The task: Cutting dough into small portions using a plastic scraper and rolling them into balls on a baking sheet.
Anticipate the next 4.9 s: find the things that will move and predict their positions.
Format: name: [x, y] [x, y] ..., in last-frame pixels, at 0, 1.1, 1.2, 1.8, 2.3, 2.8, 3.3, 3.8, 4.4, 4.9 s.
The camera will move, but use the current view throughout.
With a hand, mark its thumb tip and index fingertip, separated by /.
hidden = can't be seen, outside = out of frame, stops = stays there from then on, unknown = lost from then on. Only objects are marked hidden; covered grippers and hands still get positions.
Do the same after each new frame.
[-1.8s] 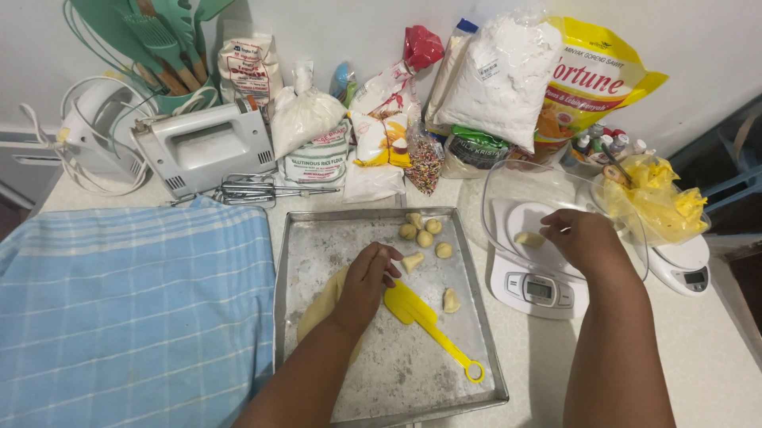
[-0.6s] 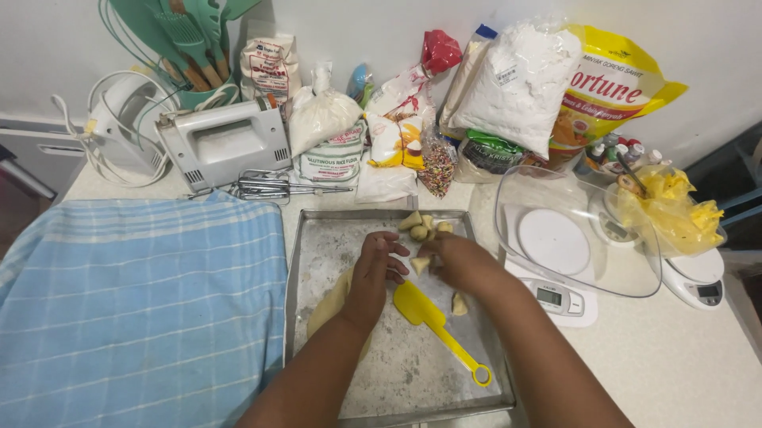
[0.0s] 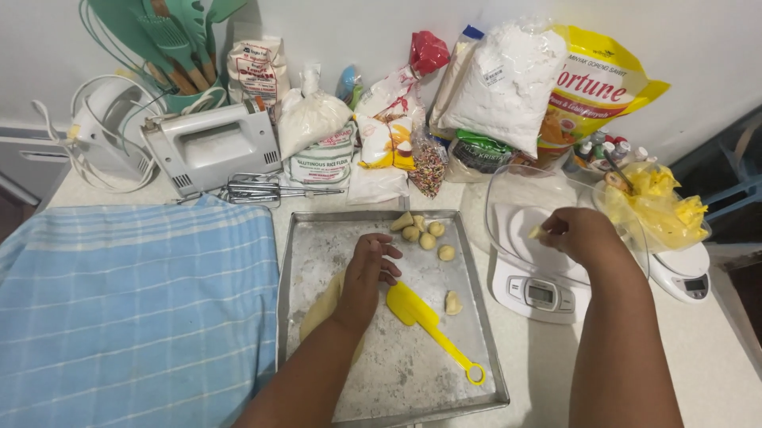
yellow plastic spatula: [430, 327] [430, 327] [430, 327] [430, 327] [430, 327] [430, 327] [430, 329] [394, 283] [382, 297] [359, 285]
large lump of dough: [326, 313] [326, 313] [326, 313] [326, 313] [326, 313] [326, 313] [339, 324] stops
small dough wedge: [536, 233] [533, 243] [533, 243] [527, 240] [497, 207] [448, 254] stops
left hand: [374, 244]/[392, 245] [374, 244]/[392, 246] [375, 244]/[393, 246] [372, 243]/[391, 243] [366, 254]/[373, 238] [365, 264]/[344, 253] [365, 312]/[339, 282] [362, 298]/[341, 287] stops
right hand: [544, 242]/[546, 233] [542, 223]/[544, 222] [541, 224]/[544, 222] [534, 247]/[536, 235] [500, 222]/[505, 204] [455, 296]/[453, 291] [441, 349]/[450, 341] [405, 301]/[400, 299] [393, 313]/[394, 321] [368, 307]/[367, 303]

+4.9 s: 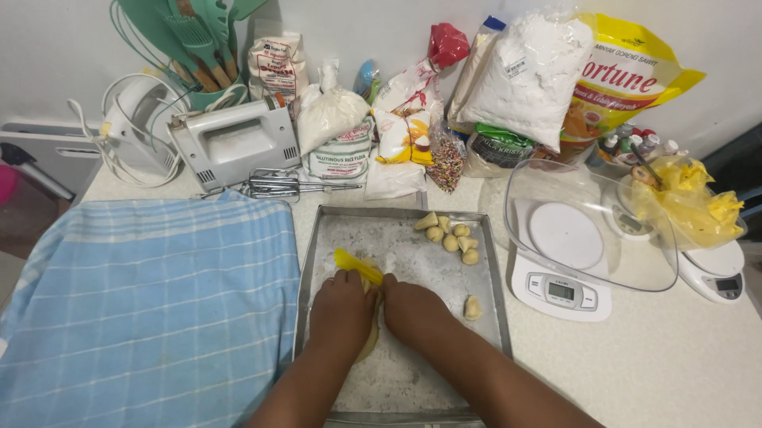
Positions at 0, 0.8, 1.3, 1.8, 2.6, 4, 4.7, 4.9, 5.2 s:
yellow plastic spatula: [377, 278] [418, 309] [442, 354] [431, 361] [431, 361] [431, 361] [434, 362] [464, 310] [470, 278]
large lump of dough: [355, 316] [352, 320] [352, 321] [336, 312] stops
medium strip of dough: hidden [395, 279] [412, 288] [425, 278] [430, 261] [427, 256] [416, 267] [412, 270] [416, 274]
left hand: [374, 290]/[357, 282] [364, 288]/[352, 279] [385, 295]/[376, 265] [436, 284]/[432, 276] [416, 264]/[422, 250] [425, 262]/[420, 255] [418, 273]/[414, 267] [412, 284]/[415, 261] [419, 281]/[417, 270]
right hand: [386, 299]/[385, 295] [442, 334]/[431, 320] [460, 369]/[456, 365] [451, 295]/[441, 276] [443, 259]/[443, 243] [449, 260]/[449, 228] [473, 372]/[473, 367] [494, 335]/[476, 314] [487, 311]/[472, 312]

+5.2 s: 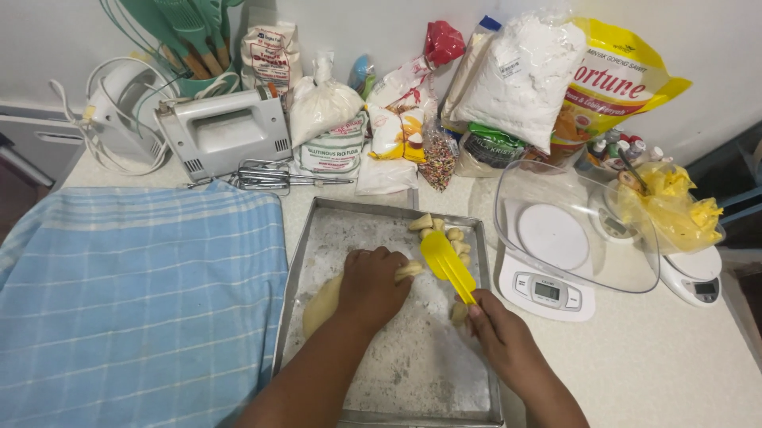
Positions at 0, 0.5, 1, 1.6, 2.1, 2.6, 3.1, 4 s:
yellow plastic spatula: [458, 276] [463, 265] [427, 285] [419, 282] [422, 288] [422, 244] [549, 187] [583, 203]
small dough piece: hidden hidden hidden hidden hidden [407, 263] [528, 212] [540, 238]
left hand: [408, 278]/[406, 267] [409, 278]/[405, 267] [410, 277]/[400, 269] [405, 280]/[397, 275] [393, 271]/[388, 263] [394, 269]/[389, 268] [393, 271]/[389, 270] [416, 277]/[409, 269]
right hand: [474, 309]/[460, 310] [462, 289]/[468, 303] [437, 316]/[439, 310] [435, 311]/[429, 294] [438, 321]/[434, 314] [419, 267]/[422, 249] [530, 228]/[538, 215] [577, 221]/[571, 230]

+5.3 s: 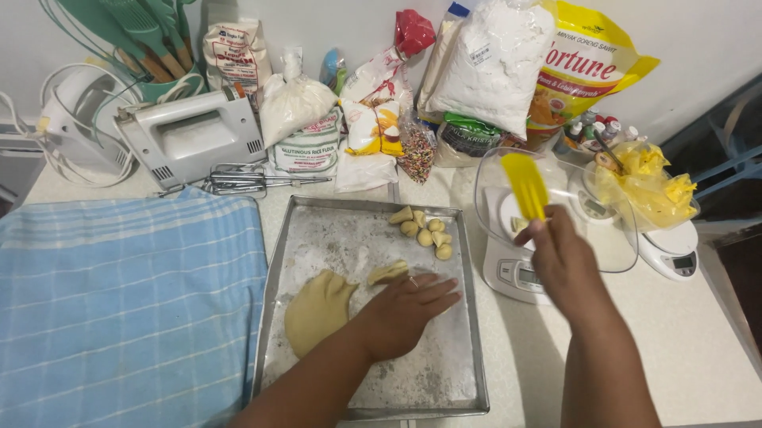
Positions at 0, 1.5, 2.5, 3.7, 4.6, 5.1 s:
yellow plastic spatula: [533, 207] [436, 309] [551, 187] [573, 182] [553, 185] [532, 196]
small dough scrap: hidden [417, 293] [401, 274] stops
left hand: [415, 312]/[460, 295] [412, 291]/[410, 286] [401, 273]/[400, 272] stops
right hand: [534, 222]/[522, 230] [458, 345]/[447, 324] [523, 220]/[528, 214] [558, 202]/[560, 205] [545, 204]/[546, 208] [529, 224]/[530, 217]

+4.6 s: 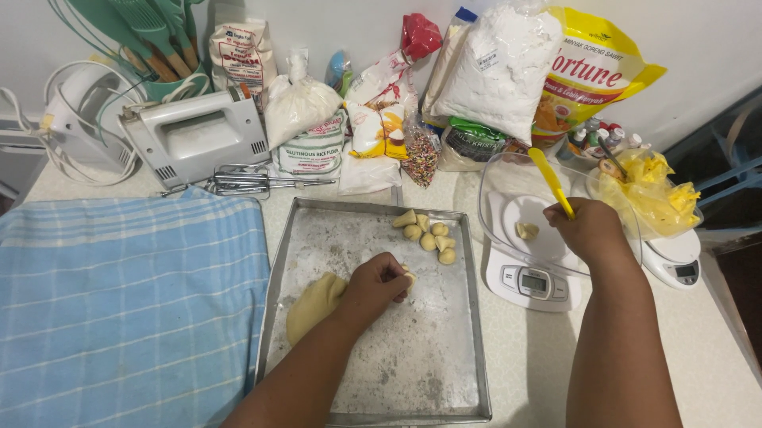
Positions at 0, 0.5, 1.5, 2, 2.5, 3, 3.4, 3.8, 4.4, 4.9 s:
yellow plastic spatula: [557, 191] [535, 202] [505, 189] [420, 201] [388, 209] [439, 218] [438, 268] [411, 292] [402, 295] [401, 288]
small dough piece: [526, 231] [522, 232] [481, 205] [412, 214] [385, 219] stops
small dough scrap: [407, 278] [407, 277] [407, 279] [408, 280] [390, 252] [428, 293] [437, 315] stops
left hand: [410, 278]/[402, 282] [405, 281]/[405, 279] [406, 282]/[405, 280] [406, 282]/[405, 279] [388, 250]/[383, 252] [427, 295]/[432, 284] [403, 283]/[392, 258] [391, 284]/[385, 278] [387, 284]/[383, 286] [384, 282]/[382, 272]
right hand: [549, 211]/[550, 215] [532, 230]/[533, 224] [493, 213]/[478, 202] [413, 230]/[406, 214] [386, 226]/[383, 214] [430, 227]/[433, 220] [440, 289]/[442, 272] [417, 316]/[420, 321] [416, 324]/[412, 323] [414, 312]/[409, 298]

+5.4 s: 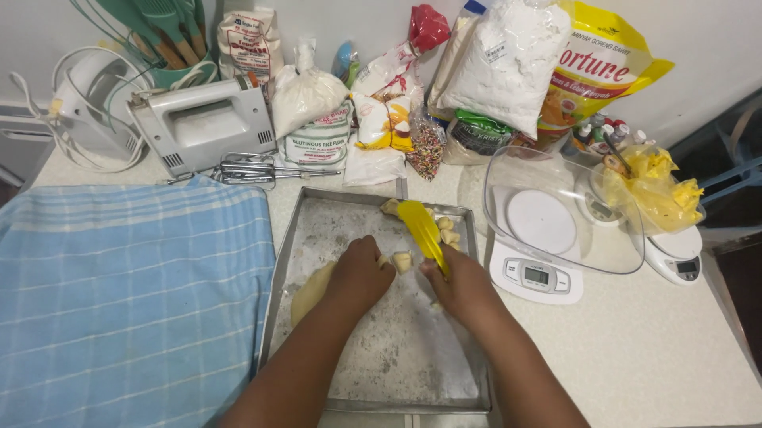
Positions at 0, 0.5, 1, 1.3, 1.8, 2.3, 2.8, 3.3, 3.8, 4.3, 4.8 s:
yellow plastic spatula: [432, 248] [458, 206] [565, 179] [576, 177] [569, 183] [552, 189] [548, 190] [548, 184] [447, 235] [445, 245] [425, 252]
small triangular dough piece: [402, 260] [451, 231] [534, 225] [534, 225] [534, 225] [534, 225] [534, 225] [540, 208] [418, 249] [407, 235] [396, 229]
left hand: [383, 266]/[378, 265] [384, 266]/[378, 266] [388, 267]/[378, 267] [389, 267]/[379, 267] [388, 266]/[378, 267] [388, 267]/[378, 267] [389, 266]/[379, 268] [399, 258]/[388, 261] [431, 252]/[423, 241] [413, 235]/[411, 221] [403, 229]/[403, 217]
right hand: [422, 266]/[430, 261] [451, 239]/[462, 216] [552, 195]/[560, 199] [562, 190]/[572, 199] [554, 197]/[560, 201] [548, 220]/[543, 212] [542, 223]/[541, 212] [550, 203]/[555, 204] [430, 256]/[432, 247] [442, 250]/[437, 224] [432, 263]/[421, 230]

